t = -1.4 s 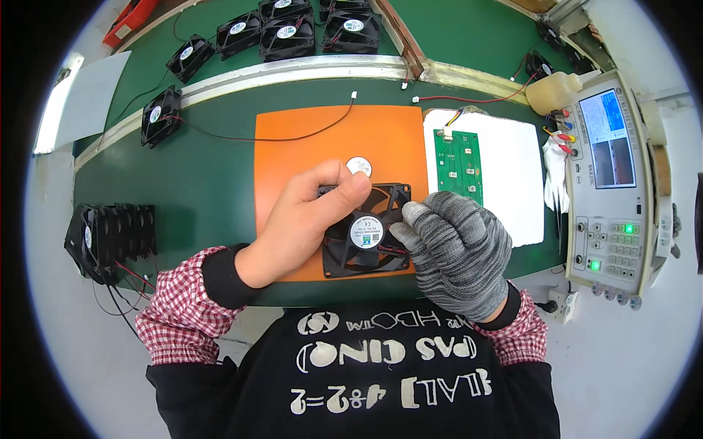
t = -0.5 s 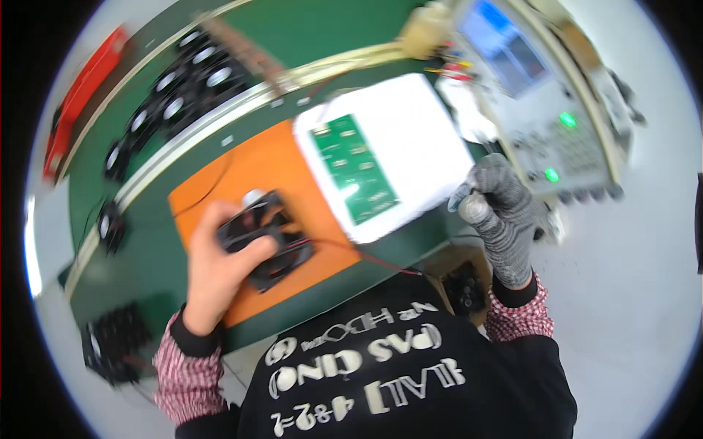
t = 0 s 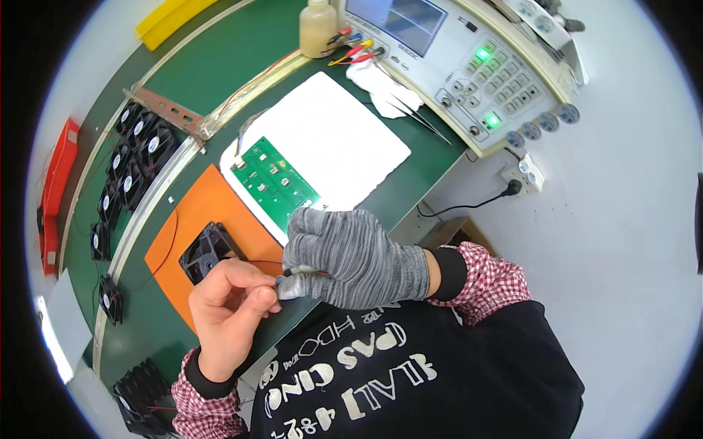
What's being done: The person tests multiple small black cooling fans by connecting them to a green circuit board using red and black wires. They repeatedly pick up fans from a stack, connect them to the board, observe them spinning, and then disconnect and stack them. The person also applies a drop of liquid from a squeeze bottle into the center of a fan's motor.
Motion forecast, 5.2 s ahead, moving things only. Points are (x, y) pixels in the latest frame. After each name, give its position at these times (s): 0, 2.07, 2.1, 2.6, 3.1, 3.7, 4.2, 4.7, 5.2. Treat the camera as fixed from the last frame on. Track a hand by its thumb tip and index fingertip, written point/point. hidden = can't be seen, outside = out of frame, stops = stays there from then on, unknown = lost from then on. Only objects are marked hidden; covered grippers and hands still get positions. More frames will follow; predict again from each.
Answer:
black cooling fan frame with motor and wires: (211, 256) (195, 283) (195, 281) (215, 238) (219, 221) (226, 244) (221, 245) (218, 265) (147, 277)
flat blade with taped handle: (301, 269) (339, 142) stops
metal tweezers: (423, 121) (406, 107) (407, 107) (246, 241) (239, 235) (508, 224) (376, 105) (396, 130) (396, 130)
black fan impeller: (211, 258) (195, 285) (195, 283) (215, 240) (220, 242) (226, 245) (220, 246) (217, 268) (237, 273)
left hand: (271, 290)/(272, 282) (178, 256)/(178, 256) (171, 253)/(178, 261) (186, 232)/(195, 225) (222, 229)/(195, 224) (202, 224)/(196, 220) (257, 281)/(190, 221) (242, 290)/(175, 241) (125, 311)/(136, 233)
right hand: (291, 290)/(295, 261) (420, 119)/(423, 109) (424, 121)/(425, 114) (310, 252)/(268, 224) (269, 251)/(257, 224) (515, 223)/(515, 215) (389, 112)/(383, 93) (259, 233)/(228, 211) (257, 291)/(215, 247)

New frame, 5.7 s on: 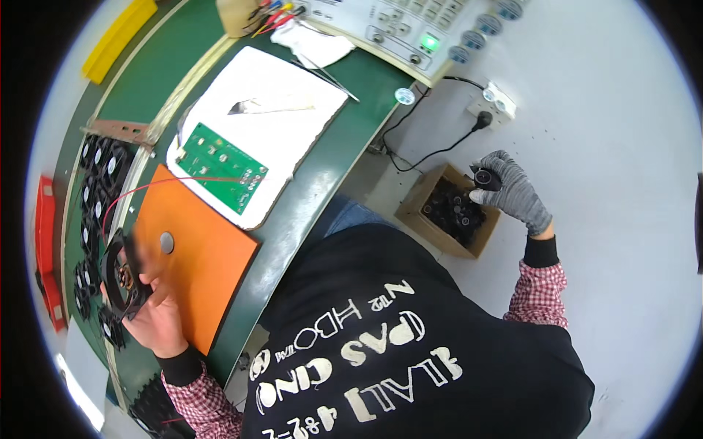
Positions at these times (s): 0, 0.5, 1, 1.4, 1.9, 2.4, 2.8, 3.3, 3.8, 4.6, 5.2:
black cooling fan frame with motor and wires: (124, 275) (118, 285) (118, 287) (117, 293) (116, 289) (123, 286) (126, 275) (125, 278) (132, 271) (158, 273) (133, 306)
black fan impeller: (484, 179) (465, 180) (447, 197) (473, 206) hidden hidden hidden hidden hidden hidden hidden
yellowish squeeze bottle: (238, 13) (238, 13) (238, 13) (238, 13) (230, 11) (196, 23) hidden hidden (126, 52) (108, 156) (56, 193)
left hand: (108, 291)/(127, 246) (104, 294)/(118, 249) (106, 292)/(119, 244) (102, 302)/(116, 254) (103, 306)/(106, 258) (108, 294)/(109, 250) (108, 288)/(118, 233) (110, 291)/(114, 247) (114, 285)/(123, 238) (134, 272)/(132, 248) (70, 227)/(42, 240)
right hand: (471, 196)/(476, 164) (453, 215)/(453, 148) (435, 244)/(433, 157) (467, 228)/(463, 190) (231, 19)/outside (217, 20)/(196, 0) unknown

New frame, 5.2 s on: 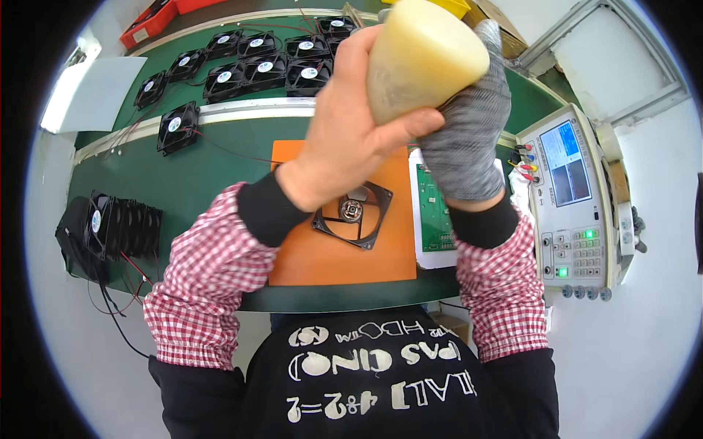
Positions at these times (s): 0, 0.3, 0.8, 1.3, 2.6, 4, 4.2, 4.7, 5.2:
black cooling fan frame with motor and wires: (351, 211) (351, 211) (351, 211) (351, 199) (359, 217) (354, 225) (349, 220) (125, 211) (55, 280)
yellowish squeeze bottle: (423, 60) (422, 69) (412, 125) (485, 170) (463, 188) (512, 122) (515, 132) stops
left hand: (421, 107)/(363, 29) (420, 112)/(366, 43) (411, 186)/(406, 84) (346, 241)/(350, 166) (371, 269)/(364, 174) (336, 284)/(367, 188) (345, 270)/(355, 183) (213, 230)/(70, 153) (57, 275)/(50, 302)
right hand: (485, 49)/(470, 24) (501, 56)/(460, 31) (439, 137)/(394, 94) (510, 173)/(495, 120) (494, 186)/(469, 151) (506, 121)/(528, 108) (508, 130)/(530, 118) (505, 171)/(508, 152) (496, 171)/(495, 162)

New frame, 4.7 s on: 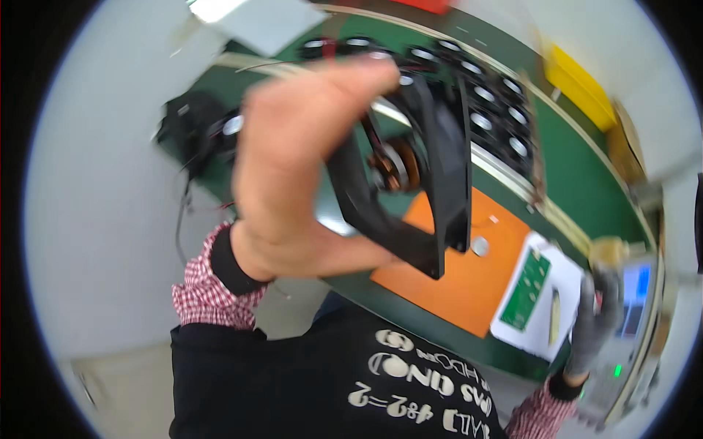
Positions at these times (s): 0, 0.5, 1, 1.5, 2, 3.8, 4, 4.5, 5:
black cooling fan frame with motor and wires: (401, 170) (135, 143) (165, 142) (177, 131) (173, 118) hidden hidden hidden hidden
black cooling fan with label and wires: (346, 99) (346, 99) (346, 99) (346, 99) (346, 99) (346, 99) (366, 113) (435, 167) (519, 251)
black baseball cap: (189, 123) (189, 123) (193, 128) (210, 117) (210, 109) stops
left hand: (402, 219)/(356, 67) (141, 141)/(116, 156) (175, 147)/(155, 147) (179, 135)/(160, 136) (178, 124)/(159, 119) (425, 28)/(451, 3) (497, 155)/(534, 137) (351, 114)/(377, 80) (491, 259)/(530, 216)
right hand: (588, 283)/(597, 268) (581, 279)/(583, 271) (572, 271)/(574, 263) (566, 268)/(568, 262) (571, 273)/(572, 269) (578, 297)/(583, 290) (549, 314)/(556, 308) (542, 318)/(549, 310) (516, 309)/(562, 271)

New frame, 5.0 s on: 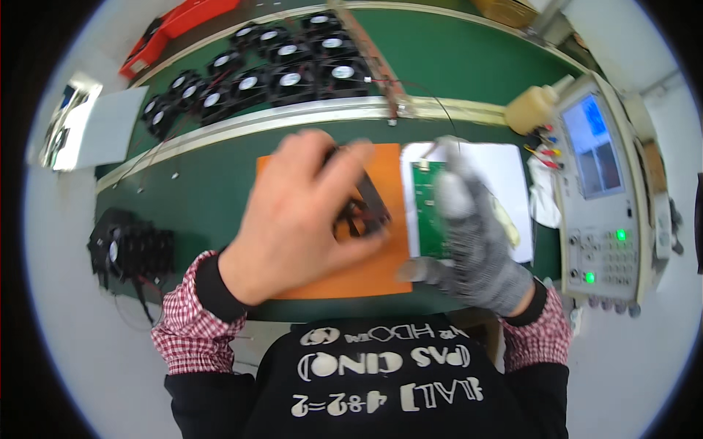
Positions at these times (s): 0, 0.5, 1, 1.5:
black cooling fan with label and wires: (354, 198) (350, 216) (361, 219) (332, 294)
left hand: (346, 218)/(344, 147) (358, 204)/(328, 171) (356, 264)/(367, 179) (352, 308)/(341, 214)
right hand: (414, 255)/(428, 184) (453, 196)/(453, 183) (446, 208)/(449, 193) (441, 210)/(446, 198)

